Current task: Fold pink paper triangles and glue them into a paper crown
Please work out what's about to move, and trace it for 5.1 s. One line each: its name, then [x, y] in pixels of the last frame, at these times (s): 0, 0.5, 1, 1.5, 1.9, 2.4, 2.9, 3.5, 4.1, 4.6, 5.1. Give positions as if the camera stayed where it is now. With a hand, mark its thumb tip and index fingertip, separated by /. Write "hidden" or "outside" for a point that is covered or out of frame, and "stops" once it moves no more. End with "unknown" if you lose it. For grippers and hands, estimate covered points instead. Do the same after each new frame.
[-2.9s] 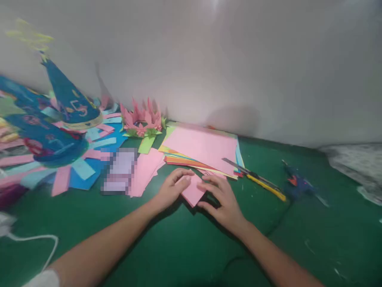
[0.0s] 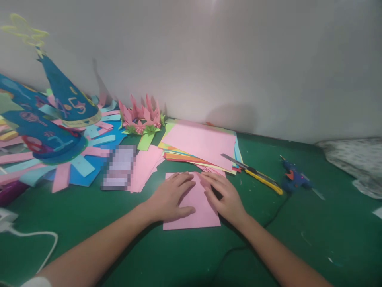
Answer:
left hand: [194, 211]/[197, 183] [195, 210]/[195, 182] [196, 211]/[195, 183] [196, 209]/[193, 183] [191, 205]/[192, 180] [187, 201]/[192, 180] [187, 201]/[190, 182] [187, 201]/[192, 181] [189, 195]/[194, 187] [189, 189]/[191, 191] [188, 189]/[188, 192]
right hand: [208, 187]/[199, 175] [200, 200]/[187, 196] [202, 202]/[194, 200] [200, 202]/[192, 201] [201, 202]/[191, 199] [200, 201]/[190, 195] [200, 202]/[189, 197] [200, 202]/[190, 196] [199, 201]/[189, 198] [200, 200]/[190, 198] [201, 198]/[192, 197]

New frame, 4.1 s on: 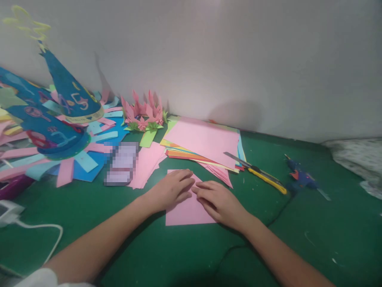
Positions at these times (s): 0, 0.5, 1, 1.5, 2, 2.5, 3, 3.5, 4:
right hand: [201, 198]/[191, 196] [202, 198]/[192, 195] [203, 195]/[194, 194] [198, 192]/[194, 178] [199, 193]/[193, 179] [199, 193]/[193, 179] [199, 192]/[193, 178] [197, 191]/[193, 177] [211, 185]/[213, 194]

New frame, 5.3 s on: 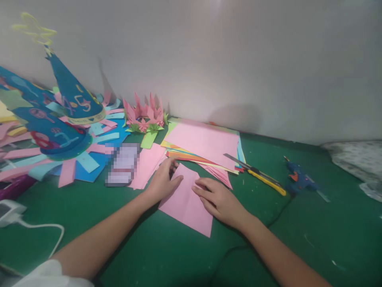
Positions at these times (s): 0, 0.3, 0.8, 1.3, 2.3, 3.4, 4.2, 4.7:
left hand: [181, 176]/[180, 160] [180, 180]/[185, 173] [183, 188]/[191, 192] [188, 190]/[194, 193] [192, 190]/[192, 192] [192, 192]/[191, 191] [188, 183]/[185, 187] [192, 185]/[196, 184]
right hand: [203, 196]/[191, 189] [207, 197]/[193, 190] [208, 195]/[199, 192] [204, 196]/[194, 193] stops

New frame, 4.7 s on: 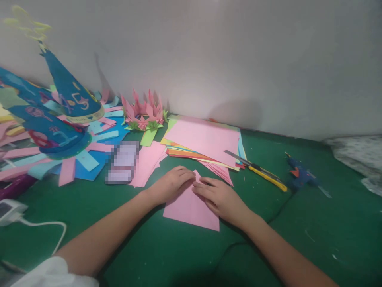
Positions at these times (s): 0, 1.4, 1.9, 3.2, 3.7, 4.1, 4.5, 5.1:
left hand: [192, 182]/[197, 181] [189, 185]/[197, 179] [187, 186]/[200, 179] [188, 186]/[200, 180] [187, 189]/[200, 179] stops
right hand: [203, 194]/[192, 191] [204, 189]/[202, 184] [212, 180]/[205, 175] [209, 186]/[203, 184] [209, 186]/[202, 185] [212, 188]/[202, 185] [215, 189]/[203, 186] [214, 190]/[204, 188]

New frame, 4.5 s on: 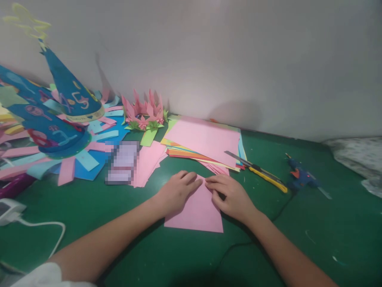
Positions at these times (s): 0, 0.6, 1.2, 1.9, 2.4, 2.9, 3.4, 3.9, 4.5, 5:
left hand: [188, 191]/[202, 182] [188, 191]/[203, 183] [187, 190]/[203, 183] [186, 190]/[201, 183] [187, 190]/[199, 184] [186, 190]/[200, 180] [186, 188]/[201, 180] [190, 190]/[200, 185] [189, 186]/[192, 175] [181, 176]/[182, 168]
right hand: [216, 190]/[204, 187] [215, 191]/[204, 189] [212, 190]/[207, 190] [207, 185]/[197, 175] [210, 184]/[207, 185] [216, 183]/[214, 185] [207, 187]/[205, 185] [204, 191]/[199, 190] stops

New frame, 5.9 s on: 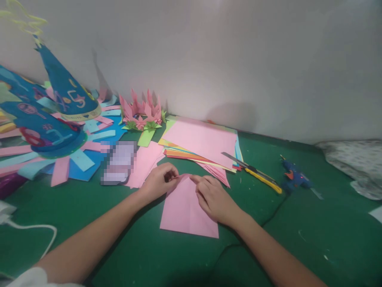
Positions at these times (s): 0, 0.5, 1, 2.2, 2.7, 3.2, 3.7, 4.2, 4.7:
left hand: [177, 178]/[177, 179] [178, 181]/[181, 184] [177, 182]/[180, 185] [178, 185]/[183, 188] [177, 188]/[178, 191] [176, 188]/[181, 189] [181, 185]/[179, 188] [181, 184]/[166, 188] [180, 183]/[177, 183]

